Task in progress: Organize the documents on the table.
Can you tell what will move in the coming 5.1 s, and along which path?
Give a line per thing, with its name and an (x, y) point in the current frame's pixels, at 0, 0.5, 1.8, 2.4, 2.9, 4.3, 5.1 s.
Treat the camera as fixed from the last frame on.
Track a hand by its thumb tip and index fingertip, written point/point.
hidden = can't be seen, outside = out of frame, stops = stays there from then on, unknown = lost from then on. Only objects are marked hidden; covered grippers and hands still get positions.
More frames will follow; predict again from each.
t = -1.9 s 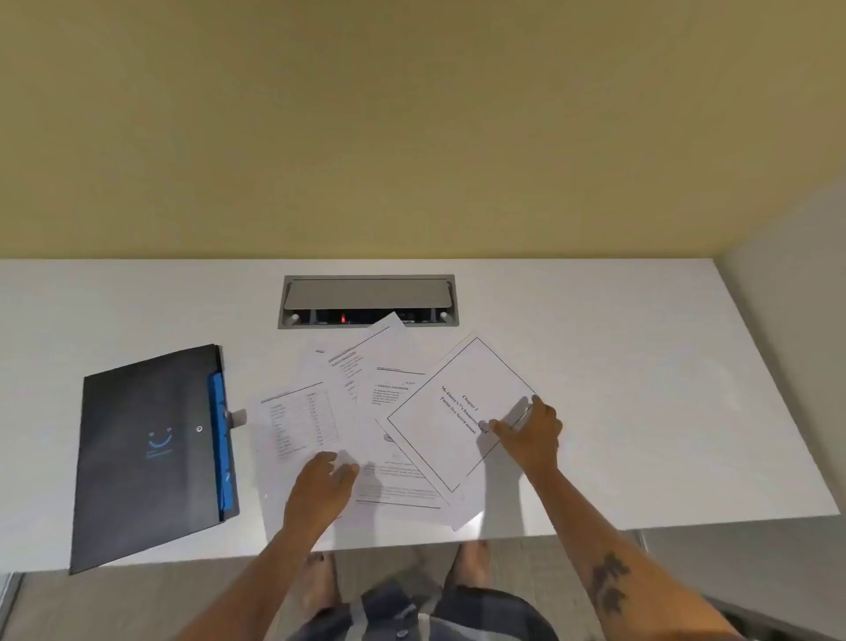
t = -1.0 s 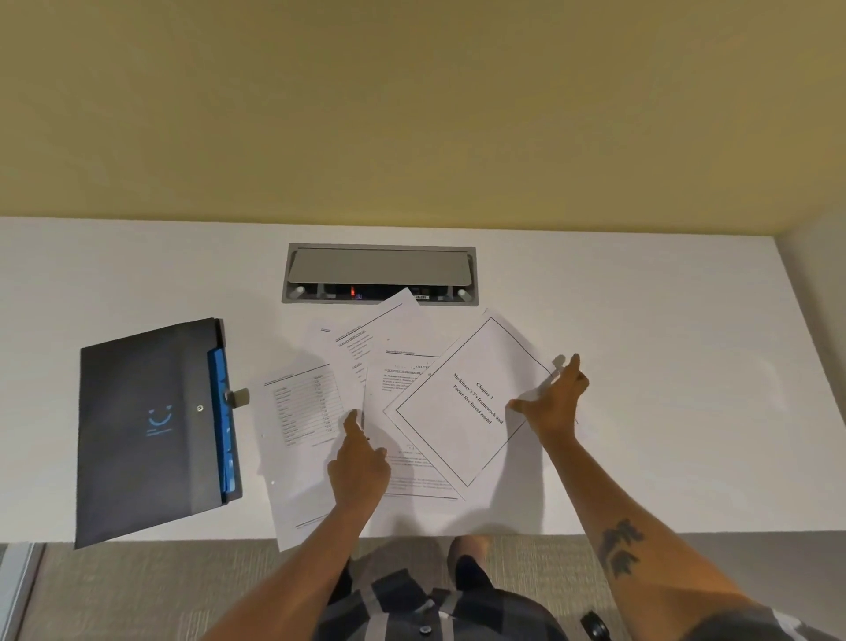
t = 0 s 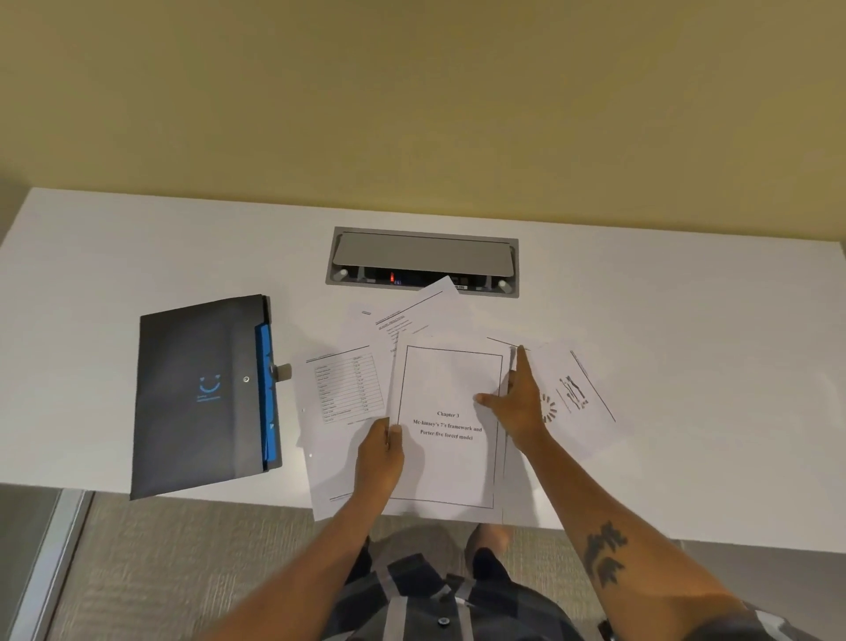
bordered chapter title page: (447, 426) (433, 429) (393, 473) (392, 473) (402, 488) (359, 491) (352, 487)
sheet with circular logo: (562, 403) (562, 403) (551, 440) (563, 467) (508, 534) hidden hidden
sheet with lists and text: (426, 317) (426, 317) (426, 317) (426, 317) (426, 317) (445, 373) (437, 376)
left hand: (395, 425)/(401, 427) (390, 446)/(384, 429) (347, 468)/(342, 454) (344, 469)/(338, 455) (357, 470)/(356, 453) (309, 500)/(306, 479) (301, 502)/(299, 482)
right hand: (475, 402)/(519, 351) (468, 420)/(508, 388) (554, 445)/(622, 414) (578, 446)/(586, 457) (546, 431)/(542, 422) (464, 410)/(513, 370) (483, 404)/(493, 378)

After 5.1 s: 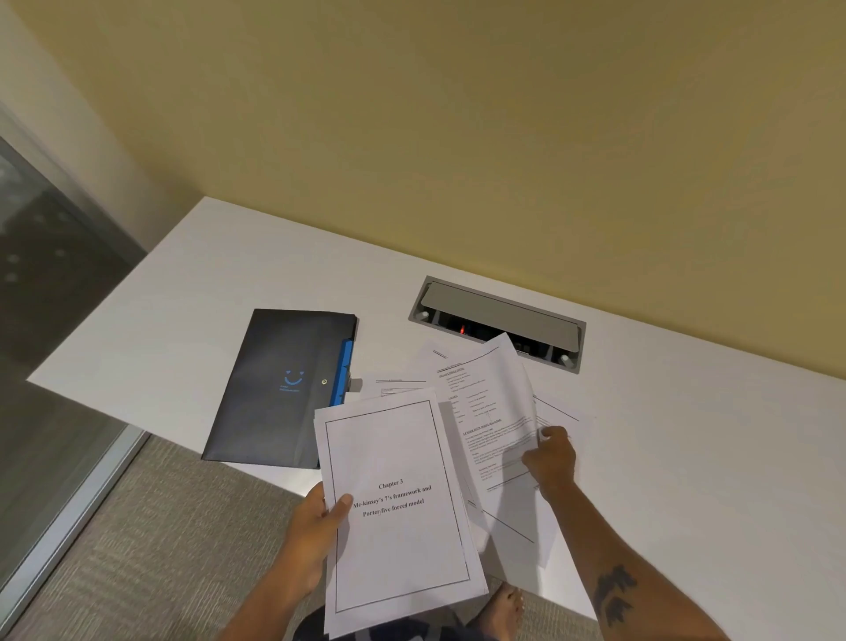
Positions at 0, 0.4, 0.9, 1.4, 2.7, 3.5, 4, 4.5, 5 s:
bordered chapter title page: (395, 502) (397, 500) (398, 496) (391, 495) (371, 517) (377, 501) (377, 497) (390, 500) (389, 510)
sheet with lists and text: (490, 424) (495, 425) (502, 434) (496, 461) hidden hidden hidden hidden hidden
sheet with text paragraphs: (525, 506) (525, 506) (525, 506) (525, 506) (525, 506) (522, 454) (582, 478) (507, 491) hidden
left hand: (349, 501)/(350, 483) (351, 499)/(352, 479) (352, 495)/(352, 478) (347, 494)/(351, 478) (323, 519)/(328, 502) (332, 510)/(335, 492) (332, 501)/(337, 486) (347, 498)/(354, 480) (343, 515)/(347, 495)
right hand: (530, 462)/(542, 440) (525, 464)/(536, 437) (521, 455)/(537, 462) (542, 485)/(535, 483) (503, 477)/(524, 460) (535, 477)/(583, 421) (619, 484)/(625, 487) (535, 462)/(527, 451) (446, 479)/(436, 475)

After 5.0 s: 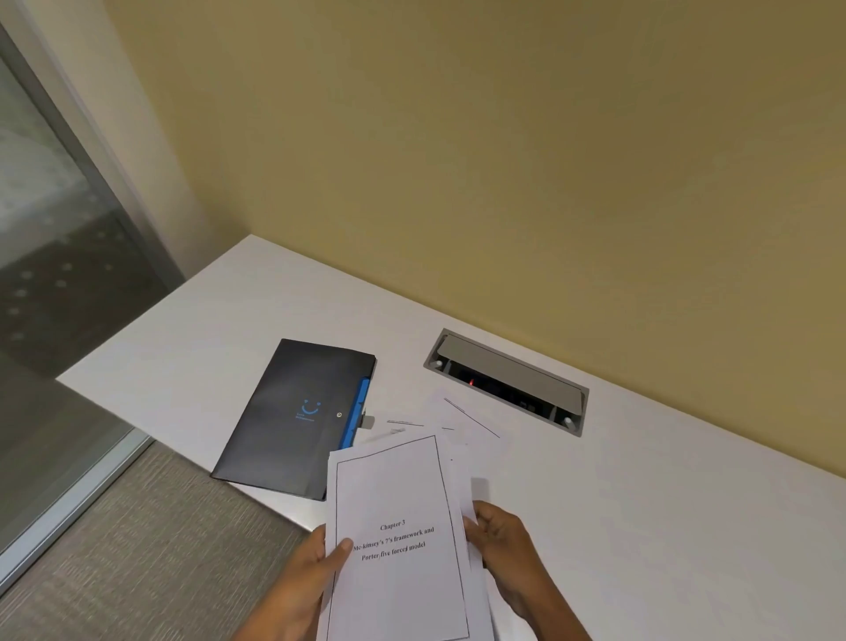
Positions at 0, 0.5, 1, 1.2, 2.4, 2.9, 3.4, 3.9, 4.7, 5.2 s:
bordered chapter title page: (397, 545) (372, 534) (349, 532) (346, 536) (369, 537) (379, 540) (404, 543) (398, 533) (358, 514) (362, 499)
sheet with printed table: (407, 427) (407, 427) (412, 451) (404, 450) (455, 503) (478, 542) hidden hidden hidden hidden
sheet with dark picture clusters: (471, 430) (471, 430) (471, 430) (471, 430) (471, 430) (471, 430) (471, 430) (471, 430) (449, 451) (454, 462)
left hand: (349, 546)/(354, 527) (332, 549)/(327, 521) (306, 553)/(296, 529) (303, 555)/(294, 530) (328, 552)/(320, 525) (337, 554)/(332, 530) (360, 565)/(363, 542) (362, 562)/(355, 535) (322, 550)/(314, 514) (326, 532)/(319, 499)
right hand: (457, 517)/(447, 513) (442, 505)/(457, 523) (459, 539)/(469, 534) (418, 552)/(460, 540) (473, 564)/(478, 560) (492, 600)/(483, 590) (475, 633)/(450, 633) (451, 590)/(444, 568) (458, 471)/(505, 423) (476, 489)/(500, 468)

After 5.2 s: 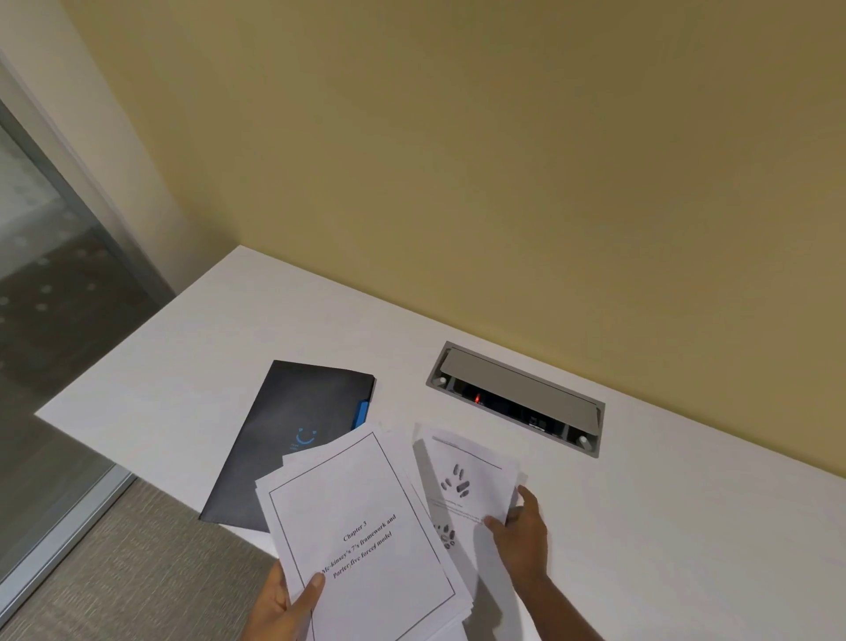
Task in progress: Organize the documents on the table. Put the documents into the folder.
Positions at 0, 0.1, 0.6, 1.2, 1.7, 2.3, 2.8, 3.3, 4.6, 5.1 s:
black folder with blue tabs: (292, 437) (292, 437) (292, 437) (292, 437) (292, 437) (292, 437) (292, 437) (292, 437) (283, 440) (419, 489)
bordered chapter title page: (361, 546) (365, 544) (395, 550) (438, 582) (480, 524) (492, 532) (494, 538) (490, 528) (546, 599) (662, 590)
sheet with dark picture clusters: (461, 508) (468, 491) (505, 519) hidden hidden hidden hidden hidden hidden hidden
left hand: (322, 588)/(314, 547) (325, 587)/(318, 547) (346, 572)/(341, 526) (401, 588)/(387, 544) (432, 521)/(426, 493) (455, 533)/(442, 502) (455, 534)/(453, 514) (443, 524)/(439, 503) (322, 465)/(317, 433) (407, 487)/(424, 449)
right hand: (486, 524)/(511, 498) (491, 520)/(503, 528) (531, 511)/(522, 501) (502, 569)/(477, 560) (537, 541)/(534, 523) (517, 551)/(540, 527) (519, 554)/(528, 542) (521, 544)/(526, 530) (577, 632)/(585, 625) (734, 620)/(724, 600)

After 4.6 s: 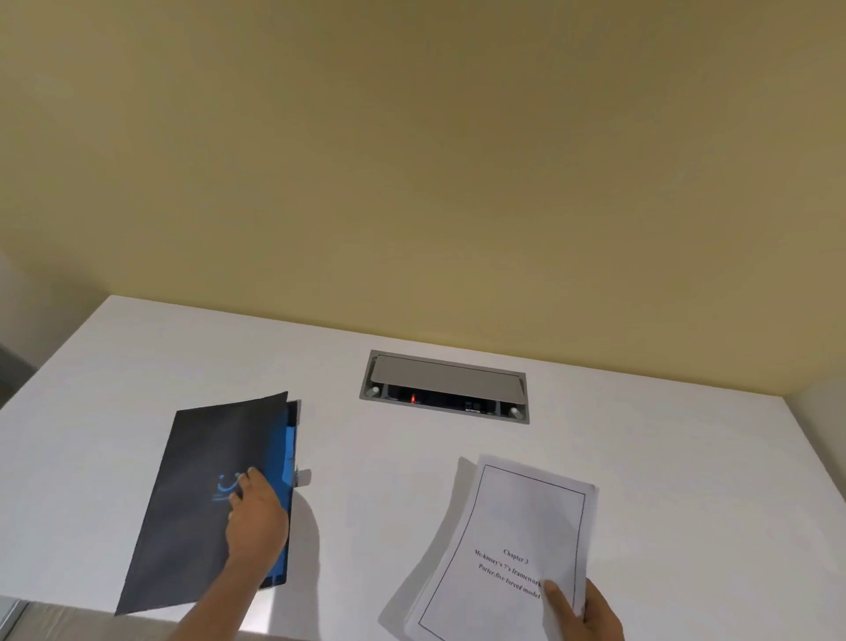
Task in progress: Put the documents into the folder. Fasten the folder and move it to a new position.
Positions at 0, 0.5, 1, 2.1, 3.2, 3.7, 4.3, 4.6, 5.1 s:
black folder with blue tabs: (214, 500) (380, 507) (435, 518) (445, 529) (439, 532) (434, 528) stops
bordered chapter title page: (512, 566) (599, 523) (567, 523) (463, 506) hidden hidden hidden hidden hidden
left hand: (267, 512)/(254, 480) (362, 507)/(371, 464) (421, 519)/(430, 480) (433, 519)/(429, 486) (479, 560)/(480, 511) (458, 571)/(454, 515) (456, 576)/(453, 518) (457, 576)/(453, 516) (371, 531)/(349, 512)
right hand: (543, 585)/(548, 576) (654, 528)/(644, 515) (609, 489)/(602, 488) (477, 487)/(480, 475) (506, 569)/(501, 571) (510, 547)/(499, 538) (479, 533)/(480, 534) (476, 532)/(473, 525) (466, 552)/(489, 536)

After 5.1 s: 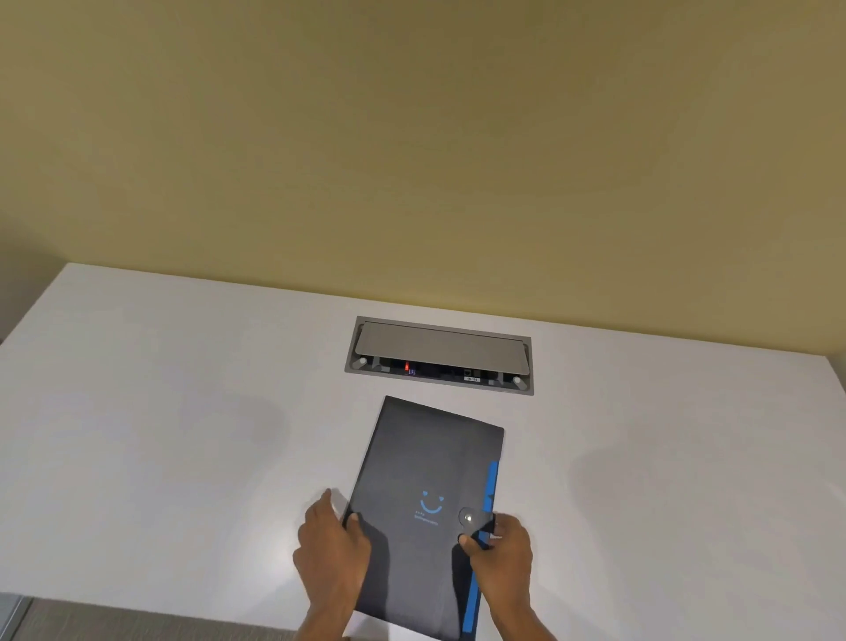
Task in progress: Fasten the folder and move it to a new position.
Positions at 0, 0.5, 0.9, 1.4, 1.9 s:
black folder with blue tabs: (420, 513) (311, 487) (266, 390) (273, 363) (274, 360)
left hand: (356, 520)/(333, 498) (231, 496)/(235, 500) (200, 389)/(209, 402) (216, 358)/(222, 378) (222, 368)/(206, 371)
right hand: (459, 538)/(485, 521) (356, 521)/(354, 487) (301, 418)/(308, 394) (305, 388)/(321, 367) (308, 397)/(340, 364)

